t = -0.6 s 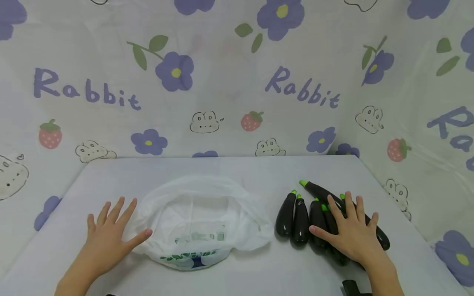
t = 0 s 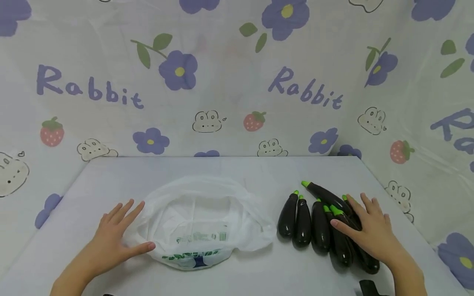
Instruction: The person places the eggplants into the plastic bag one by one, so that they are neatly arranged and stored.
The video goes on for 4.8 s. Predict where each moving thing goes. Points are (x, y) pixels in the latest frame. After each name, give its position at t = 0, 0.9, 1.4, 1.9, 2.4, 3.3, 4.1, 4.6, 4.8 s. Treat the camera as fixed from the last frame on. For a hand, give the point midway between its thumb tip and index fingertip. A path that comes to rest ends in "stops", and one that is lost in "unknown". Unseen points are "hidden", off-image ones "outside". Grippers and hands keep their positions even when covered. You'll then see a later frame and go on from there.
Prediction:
dark purple eggplant with green stem: (358, 213) (368, 225) (365, 225) (366, 223) (368, 222) (367, 211) (352, 207) (343, 207) (337, 208)
right hand: (335, 203) (358, 213) (356, 217) (356, 216) (358, 214) (359, 202) (350, 200) (342, 201) (337, 201)

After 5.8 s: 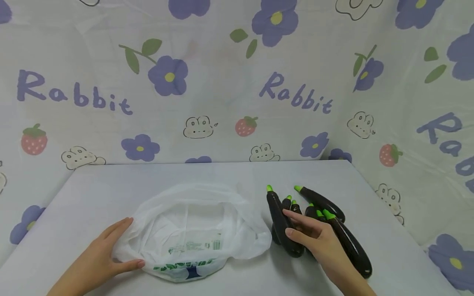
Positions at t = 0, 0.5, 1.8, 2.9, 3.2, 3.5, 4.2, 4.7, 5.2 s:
dark purple eggplant with green stem: (282, 223) (246, 233) (180, 235) (157, 234) (152, 235) (150, 236) stops
left hand: (152, 232) (153, 232) (155, 233) (155, 237) (155, 238) (155, 240) stops
right hand: (285, 213) (252, 221) (188, 222) (167, 228) (164, 228) (163, 231) stops

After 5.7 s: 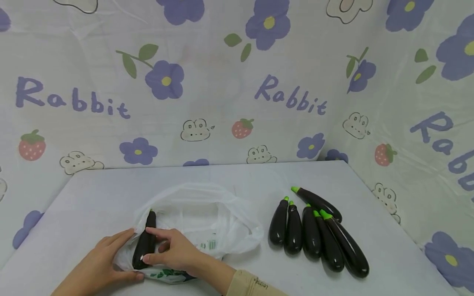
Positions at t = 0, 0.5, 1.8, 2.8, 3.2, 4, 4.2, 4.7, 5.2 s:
left hand: (154, 243) (154, 242) (153, 238) stops
right hand: (157, 235) (162, 232) (288, 204) (345, 212) (341, 216) (339, 219) (339, 220) (336, 222) (335, 223)

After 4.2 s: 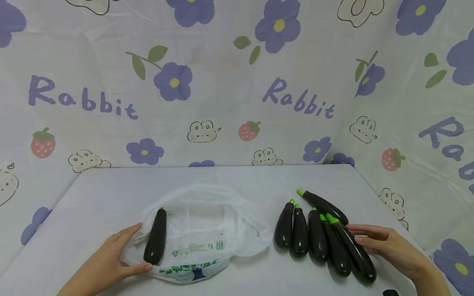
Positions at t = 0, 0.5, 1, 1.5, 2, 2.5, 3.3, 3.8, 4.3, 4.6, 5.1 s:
dark purple eggplant with green stem: (353, 249) (352, 249) (352, 249) (354, 248) (355, 246) (355, 246) (355, 244) (354, 242) (352, 240) (351, 238) (347, 238)
right hand: (345, 224) (343, 226) (342, 227) (343, 226) (344, 224) (344, 224) (346, 221) (345, 219) (344, 218) (343, 216) (339, 215)

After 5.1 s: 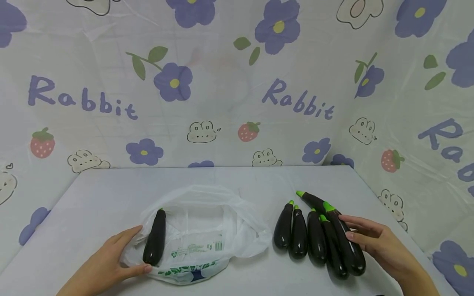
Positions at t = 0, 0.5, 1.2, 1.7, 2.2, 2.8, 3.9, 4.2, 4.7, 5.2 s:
dark purple eggplant with green stem: (346, 239) (343, 239) (337, 239) (332, 238) (316, 240) (291, 245) (238, 243) (214, 244) (189, 237) (174, 234)
right hand: (338, 216) (336, 216) (331, 213) (327, 211) (312, 214) (287, 218) (236, 217) (215, 218) (194, 213) (184, 215)

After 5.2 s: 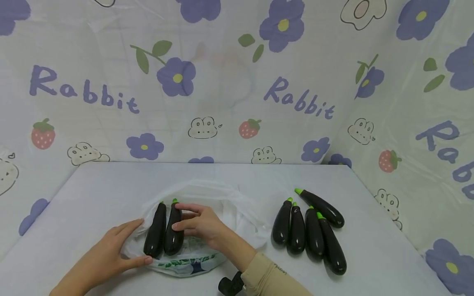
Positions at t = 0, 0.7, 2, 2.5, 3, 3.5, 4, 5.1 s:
right hand: (185, 210) (180, 217) (181, 219) (182, 220) (181, 219) (181, 219) (243, 213) (328, 191)

